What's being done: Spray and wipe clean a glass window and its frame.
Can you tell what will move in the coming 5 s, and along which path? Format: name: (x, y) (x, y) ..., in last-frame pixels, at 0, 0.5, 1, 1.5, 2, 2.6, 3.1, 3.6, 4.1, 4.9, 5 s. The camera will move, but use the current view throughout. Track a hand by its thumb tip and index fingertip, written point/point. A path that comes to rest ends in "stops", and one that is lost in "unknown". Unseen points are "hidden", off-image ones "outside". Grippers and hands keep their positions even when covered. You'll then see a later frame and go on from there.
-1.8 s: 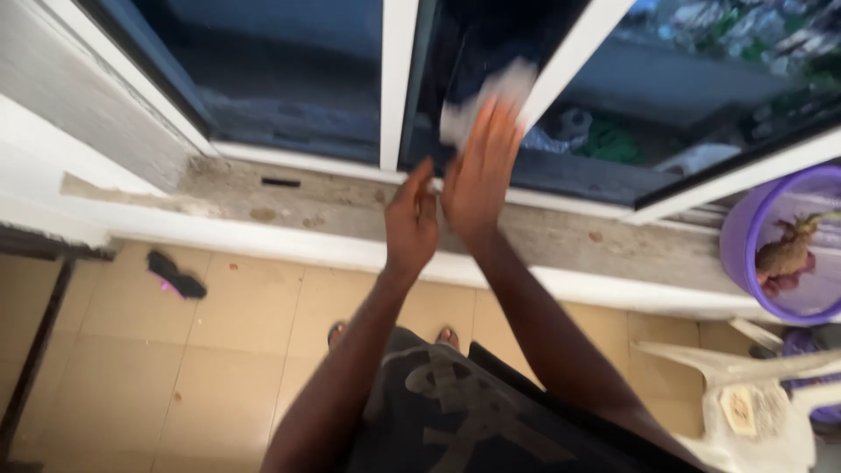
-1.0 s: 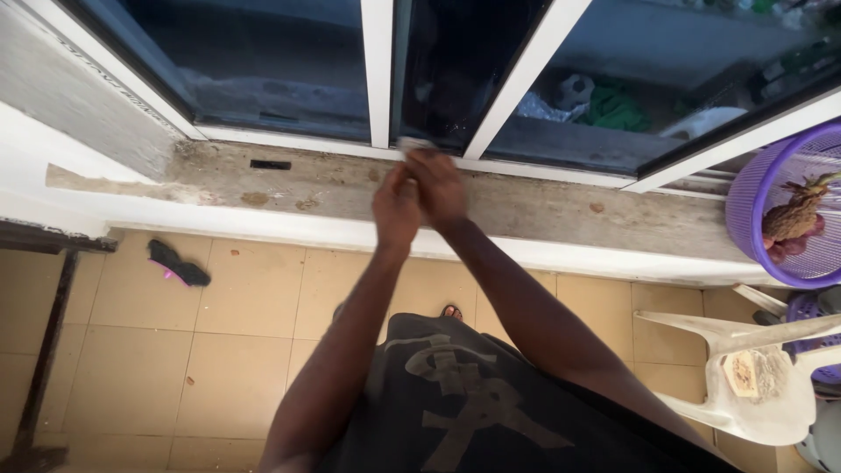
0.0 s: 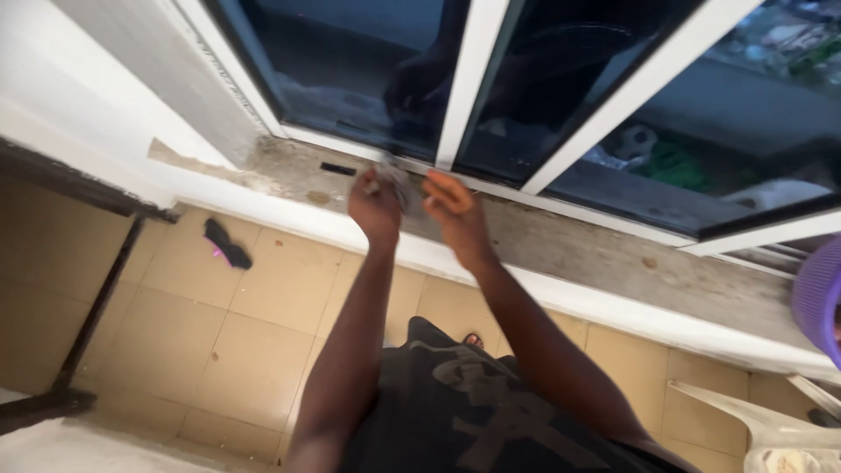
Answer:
grey cleaning cloth: (393, 180) (307, 167) (237, 167) (239, 182) (213, 168) (238, 160) (330, 163) (328, 153) (525, 158) (455, 143) (442, 135)
left hand: (379, 175)/(370, 169) (297, 168)/(297, 170) (237, 174)/(229, 174) (231, 186)/(229, 181) (219, 174)/(221, 172) (236, 162)/(236, 164) (324, 163)/(321, 161) (326, 160)/(320, 154) (509, 174)/(516, 164) (397, 152)/(403, 148) (398, 153)/(402, 149)
right hand: (426, 203)/(425, 176) (368, 225)/(365, 221) (320, 228)/(316, 225) (309, 220)/(304, 217) (304, 215)/(298, 213) (349, 209)/(343, 207) (336, 169)/(332, 173) (340, 161)/(337, 165) (521, 169)/(536, 170) (453, 148)/(454, 151) (441, 144)/(441, 149)

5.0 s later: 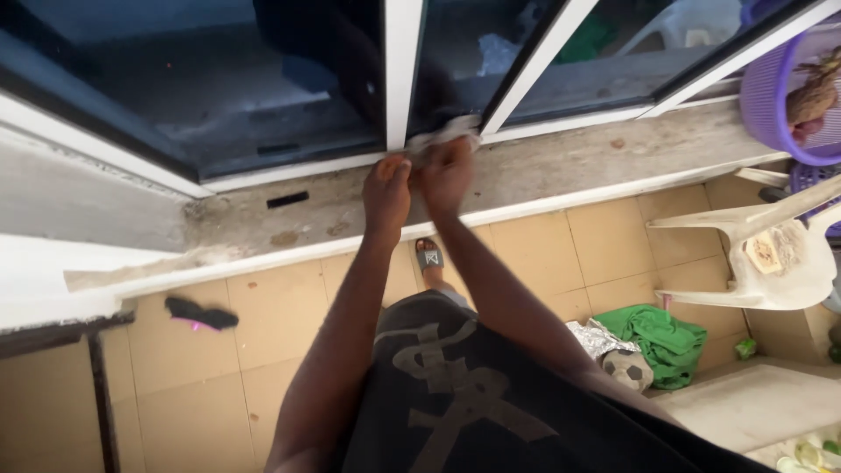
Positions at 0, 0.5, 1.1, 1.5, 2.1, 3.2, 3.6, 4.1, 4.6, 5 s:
grey cleaning cloth: (447, 133) (410, 141) (417, 147) (432, 141) (422, 150) (522, 198) (542, 142) outside (521, 200) hidden
left hand: (405, 163)/(405, 157) (394, 166)/(391, 158) (396, 172)/(397, 166) (402, 167)/(405, 163) (407, 169)/(412, 167) (509, 177)/(517, 144) (520, 168)/(517, 114) outside (522, 214)/(515, 184) unknown
right hand: (448, 143)/(449, 147) (420, 152)/(422, 155) (411, 166)/(416, 165) (429, 156)/(434, 157) (427, 163)/(428, 158) (504, 254)/(537, 161) (520, 159)/(530, 118) (636, 10)/outside (498, 225)/(505, 206) unknown

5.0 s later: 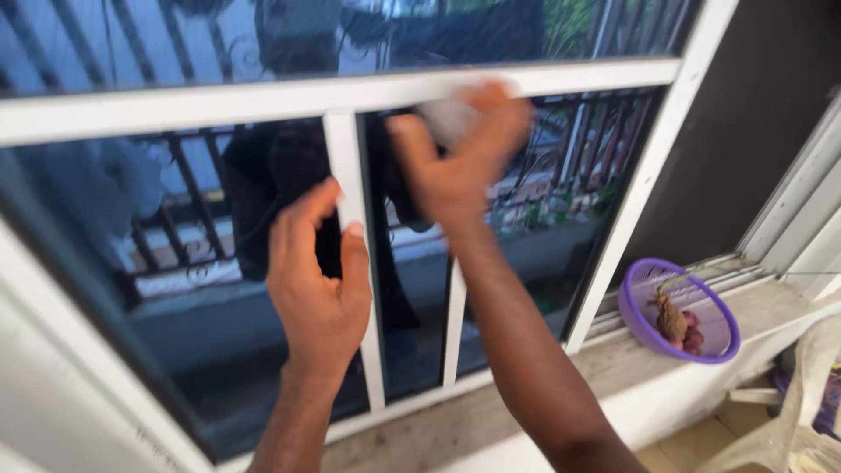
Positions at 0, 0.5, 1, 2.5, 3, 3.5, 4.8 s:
grey cleaning cloth: (460, 116) (500, 41) (483, 77) (675, 24) (659, 16) outside (445, 51)
left hand: (355, 225)/(339, 197) (416, 142)/(407, 94) (462, 130)/(479, 81) (518, 100)/(536, 65) (520, 90)/(538, 56) (444, 79)/(454, 36) (146, 185)/(121, 124)
right hand: (405, 126)/(463, 102) (483, 89)/(483, 59) (500, 113)/(505, 88) (688, 25)/outside (636, 32)/(643, 7) (573, 32)/outside (409, 72)/(400, 40)

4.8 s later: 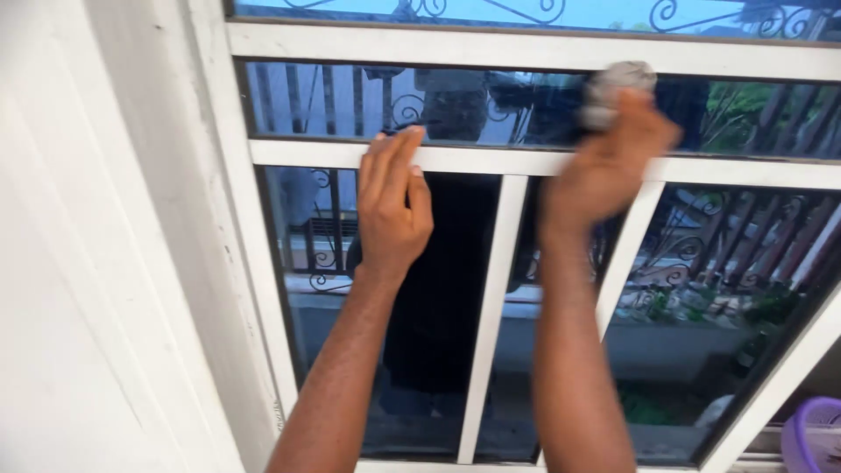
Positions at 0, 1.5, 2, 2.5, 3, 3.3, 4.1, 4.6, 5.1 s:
grey cleaning cloth: (618, 92) (335, 67) (261, 96) (397, 89) (361, 76) (503, 80) outside outside (487, 89)
left hand: (405, 165)/(407, 128) (300, 129)/(285, 80) (295, 133)/(273, 90) (310, 122)/(297, 81) (328, 128)/(319, 94) (473, 148)/(476, 106) (839, 175)/outside outside (483, 153)/(494, 88)
right hand: (585, 107)/(583, 85) (357, 105)/(340, 78) (285, 129)/(280, 107) (414, 101)/(415, 96) (331, 110)/(334, 79) (470, 107)/(482, 84) (840, 120)/outside outside (454, 135)/(473, 100)

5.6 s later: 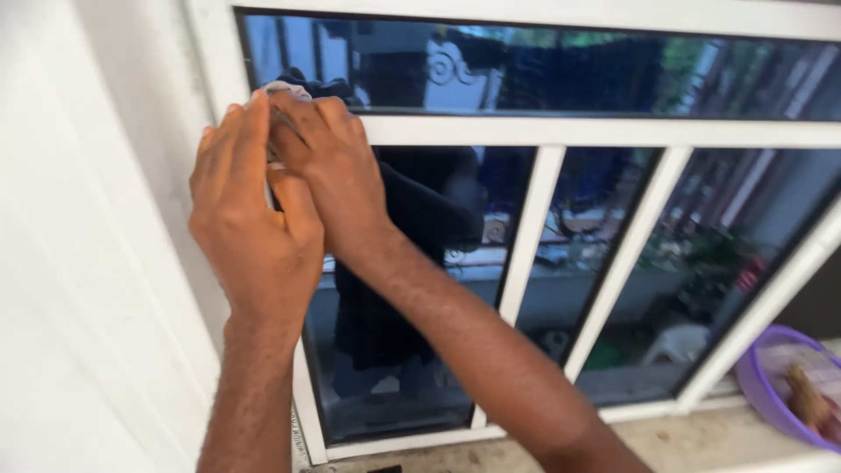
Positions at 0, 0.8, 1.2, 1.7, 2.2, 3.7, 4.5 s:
grey cleaning cloth: (282, 96) (466, 136) (483, 193) (642, 394) outside hidden hidden
left hand: (276, 176)/(262, 99) (459, 226)/(464, 169) (438, 250)/(438, 201) (601, 381)/(591, 341) outside unknown
right hand: (273, 171)/(261, 113) (469, 172)/(477, 137) (495, 223)/(482, 191) (657, 397)/(652, 357) outside unknown

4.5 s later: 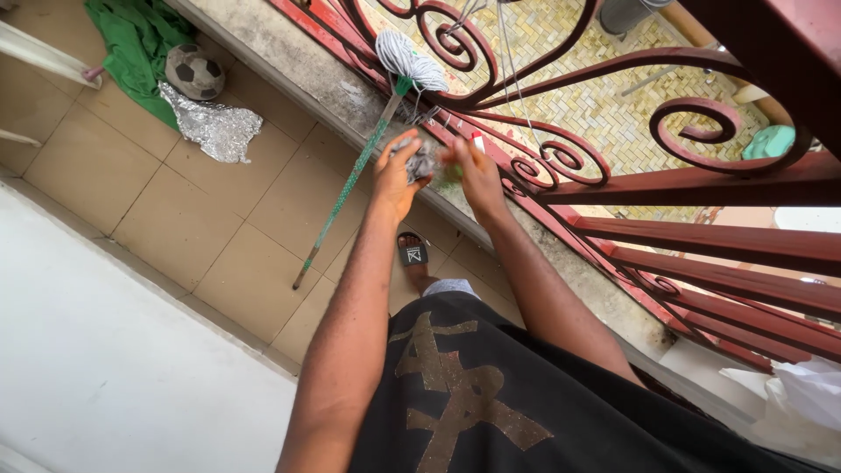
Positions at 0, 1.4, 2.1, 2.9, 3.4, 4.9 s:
grey cleaning cloth: (420, 160) (340, 190) (273, 199) (281, 171) (278, 168) (254, 170)
green spray bottle with white and red nozzle: (460, 163) (394, 227) (328, 218) (369, 257) (369, 258) (366, 244)
left hand: (413, 138)/(413, 130) (303, 186)/(337, 177) (234, 203)/(267, 184) (246, 161)/(268, 148) (252, 155)/(268, 142) (253, 159)/(251, 149)
right hand: (454, 150)/(440, 162) (380, 194)/(381, 202) (290, 209)/(278, 198) (305, 246)/(301, 217) (305, 244)/(314, 231) (298, 240)/(315, 228)

